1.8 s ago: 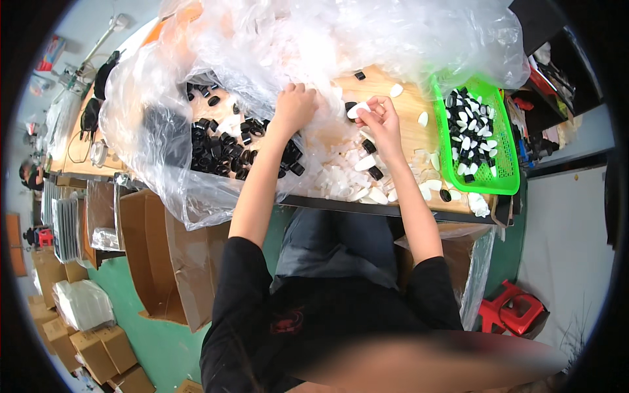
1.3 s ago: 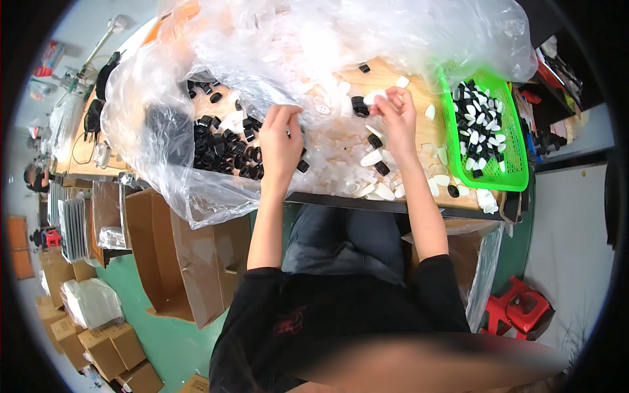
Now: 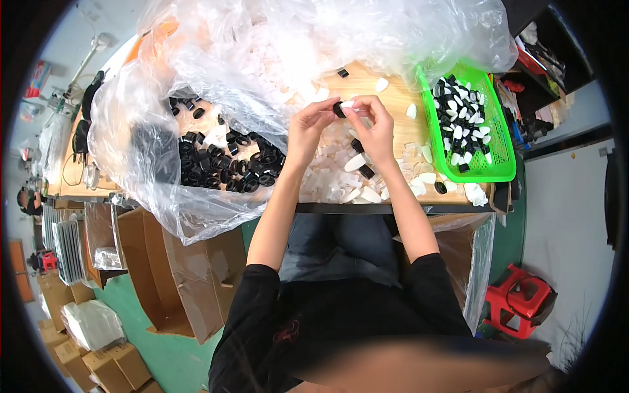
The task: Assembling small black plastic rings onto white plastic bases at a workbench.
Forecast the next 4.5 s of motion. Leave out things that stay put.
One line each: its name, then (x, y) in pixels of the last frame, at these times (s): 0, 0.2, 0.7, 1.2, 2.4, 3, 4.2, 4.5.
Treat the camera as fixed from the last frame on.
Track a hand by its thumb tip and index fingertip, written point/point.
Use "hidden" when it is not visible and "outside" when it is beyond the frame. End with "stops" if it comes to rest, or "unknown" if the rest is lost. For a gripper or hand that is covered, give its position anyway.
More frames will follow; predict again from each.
white plastic base: (347, 105) (342, 107) (346, 106) (344, 105) (334, 110) (334, 109) (325, 100) (328, 100)
black plastic ring: (339, 109) (335, 110) (336, 107) (346, 102) (342, 107) (347, 104) (325, 100) (328, 100)
left hand: (335, 115)/(336, 99) (332, 113)/(334, 100) (328, 111)/(329, 101) (334, 111)/(335, 112) (332, 112)/(334, 111) (320, 105)/(331, 107) (326, 110)/(321, 94) (327, 110)/(324, 94)
right hand: (346, 112)/(355, 107) (341, 112)/(349, 109) (339, 115)/(354, 101) (347, 112)/(364, 97) (345, 115)/(352, 105) (350, 113)/(347, 106) (348, 128)/(352, 123) (347, 117)/(352, 115)

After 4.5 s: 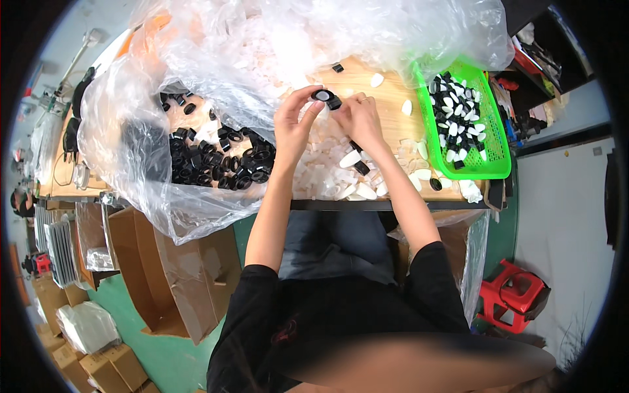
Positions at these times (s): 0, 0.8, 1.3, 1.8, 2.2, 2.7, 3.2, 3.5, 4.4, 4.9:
white plastic base: (322, 95) (313, 92) (274, 87) (297, 88) (342, 87) (397, 91) (445, 100) hidden hidden hidden
black plastic ring: (322, 95) (313, 92) (274, 86) (298, 87) (308, 94) (312, 98) (439, 92) hidden hidden hidden
black plastic ring: (355, 145) (355, 145) (355, 145) (355, 145) (355, 145) (355, 145) (355, 145) (355, 145) (345, 131) (337, 133)
white plastic base: hidden hidden hidden hidden hidden hidden (359, 128) (359, 128) (359, 128) (352, 105)
left hand: (322, 105)/(319, 89) (311, 100)/(307, 87) (273, 91)/(267, 81) (295, 94)/(289, 83) (308, 99)/(306, 90) (305, 101)/(309, 93) (317, 106)/(323, 101) (325, 117)/(332, 115) (334, 140)/(343, 127) (328, 136)/(338, 127)
right hand: (341, 112)/(346, 110) (336, 93)/(330, 88) (304, 104)/(302, 101) (312, 92)/(312, 87) (313, 100)/(314, 94) (310, 103)/(312, 96) (439, 96)/(445, 87) (353, 103)/(349, 95) (351, 110)/(351, 102) (353, 108)/(349, 104)

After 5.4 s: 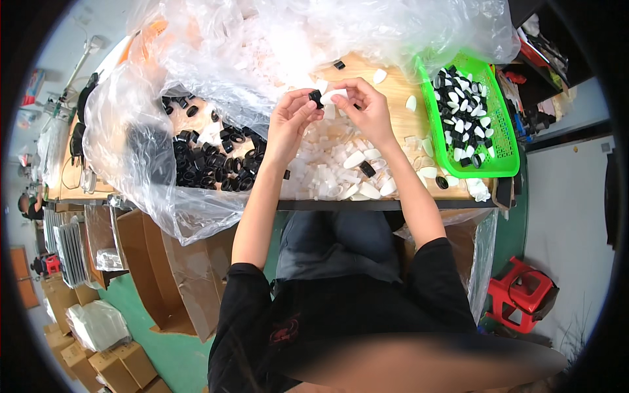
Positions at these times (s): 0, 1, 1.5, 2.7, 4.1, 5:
black plastic ring: (316, 98) (321, 103) (318, 100) (319, 103) (327, 95) (328, 96)
white plastic base: (333, 96) (330, 101) (328, 100) (325, 102) (317, 101) (319, 104)
left hand: (310, 102)/(312, 92) (312, 104)/(314, 102) (309, 102)/(312, 97) (309, 104)/(313, 101) (310, 104)/(310, 105) (321, 110)/(322, 108)
right hand: (334, 100)/(336, 89) (328, 103)/(332, 98) (328, 104)/(329, 97) (326, 107)/(328, 101) (329, 106)/(329, 95) (333, 100)/(327, 96)

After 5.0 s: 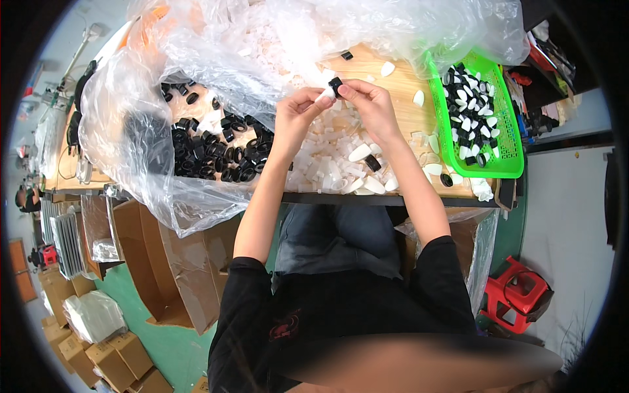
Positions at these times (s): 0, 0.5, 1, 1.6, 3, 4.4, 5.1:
black plastic ring: (336, 86) (322, 93) (326, 92) (326, 93) (306, 88) (339, 106) (424, 98)
white plastic base: (326, 94) (318, 95) (327, 93) (326, 94) (305, 89) hidden (423, 92)
left hand: (327, 100)/(329, 99) (318, 94)/(319, 86) (325, 100)/(323, 85) (328, 102)/(323, 86) (303, 93)/(302, 82) (326, 109)/(334, 99) (436, 185)/(438, 141)
right hand: (340, 91)/(334, 86) (336, 94)/(334, 91) (353, 84)/(353, 75) (341, 94)/(337, 91) (325, 82)/(326, 76) (337, 110)/(346, 104) (468, 182)/(476, 174)

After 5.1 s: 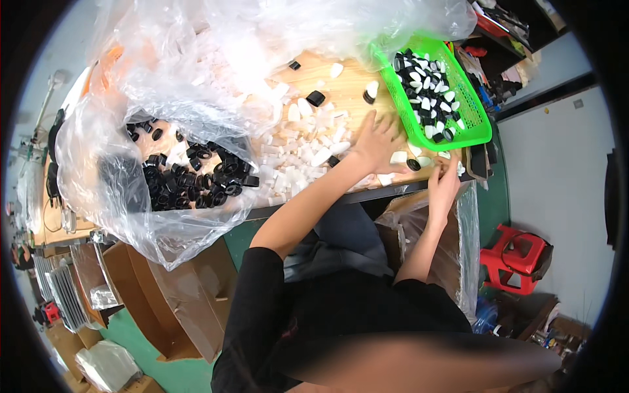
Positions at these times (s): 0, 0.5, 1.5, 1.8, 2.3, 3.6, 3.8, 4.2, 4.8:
black plastic ring: (369, 97) (369, 97) (374, 81) (328, 106) (369, 99) hidden hidden hidden hidden
white plastic base: (372, 88) (372, 88) (374, 76) (334, 100) (380, 88) hidden hidden hidden hidden
green plastic basket: (433, 93) (445, 82) (439, 91) stops
black plastic ring: (414, 164) hidden hidden (335, 145) stops
left hand: (406, 171)/(401, 129) (416, 172)/(415, 142) (379, 173)/(377, 139) (345, 164)/(351, 139) (233, 152)/(221, 144) (274, 96)/(275, 83) (269, 94)/(274, 78) (267, 97)/(271, 86) (275, 100)/(276, 92)
right hand: (438, 161)/(445, 153) (472, 131)/(471, 126) (365, 86)/(371, 76) (333, 104)/(326, 97) (385, 87)/(348, 84) (318, 89)/(315, 88) (311, 105)/(311, 105) (300, 117)/(301, 110) (317, 110)/(320, 107)

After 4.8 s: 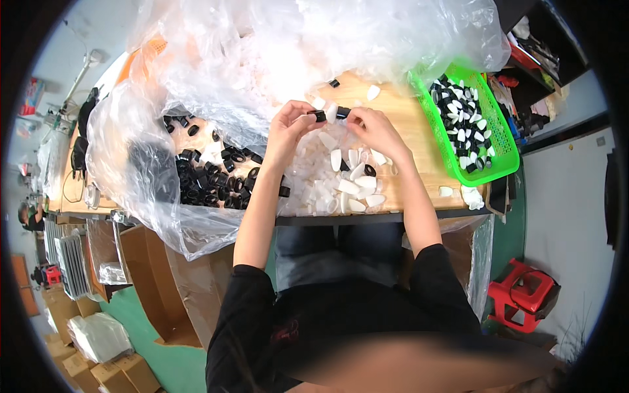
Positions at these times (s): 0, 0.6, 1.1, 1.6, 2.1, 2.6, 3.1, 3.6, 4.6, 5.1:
black plastic ring: (317, 116) (314, 109) (317, 110) (327, 115) (330, 112) (330, 111) (332, 111) (331, 111) (323, 115) (326, 115)
white plastic base: hidden (335, 112) (333, 114) (335, 114) (320, 113) (318, 115) (319, 114) (319, 115) (323, 115) (326, 116)
left hand: (312, 116)/(314, 108) (309, 110)/(312, 98) (309, 111)/(311, 103) (316, 116)/(319, 114) (308, 111)/(313, 113) (315, 115)/(315, 117) (312, 115)/(316, 116) (314, 115)/(316, 120) (323, 123)/(322, 109) (325, 122)/(321, 108)
right hand: (350, 130)/(353, 128) (338, 119)/(338, 106) (338, 116)/(342, 108) (337, 117)/(340, 111) (329, 121)/(346, 104) (334, 120)/(335, 113) (336, 119)/(334, 114) (335, 119)/(332, 115) (354, 119)/(350, 115) (359, 118)/(354, 115)

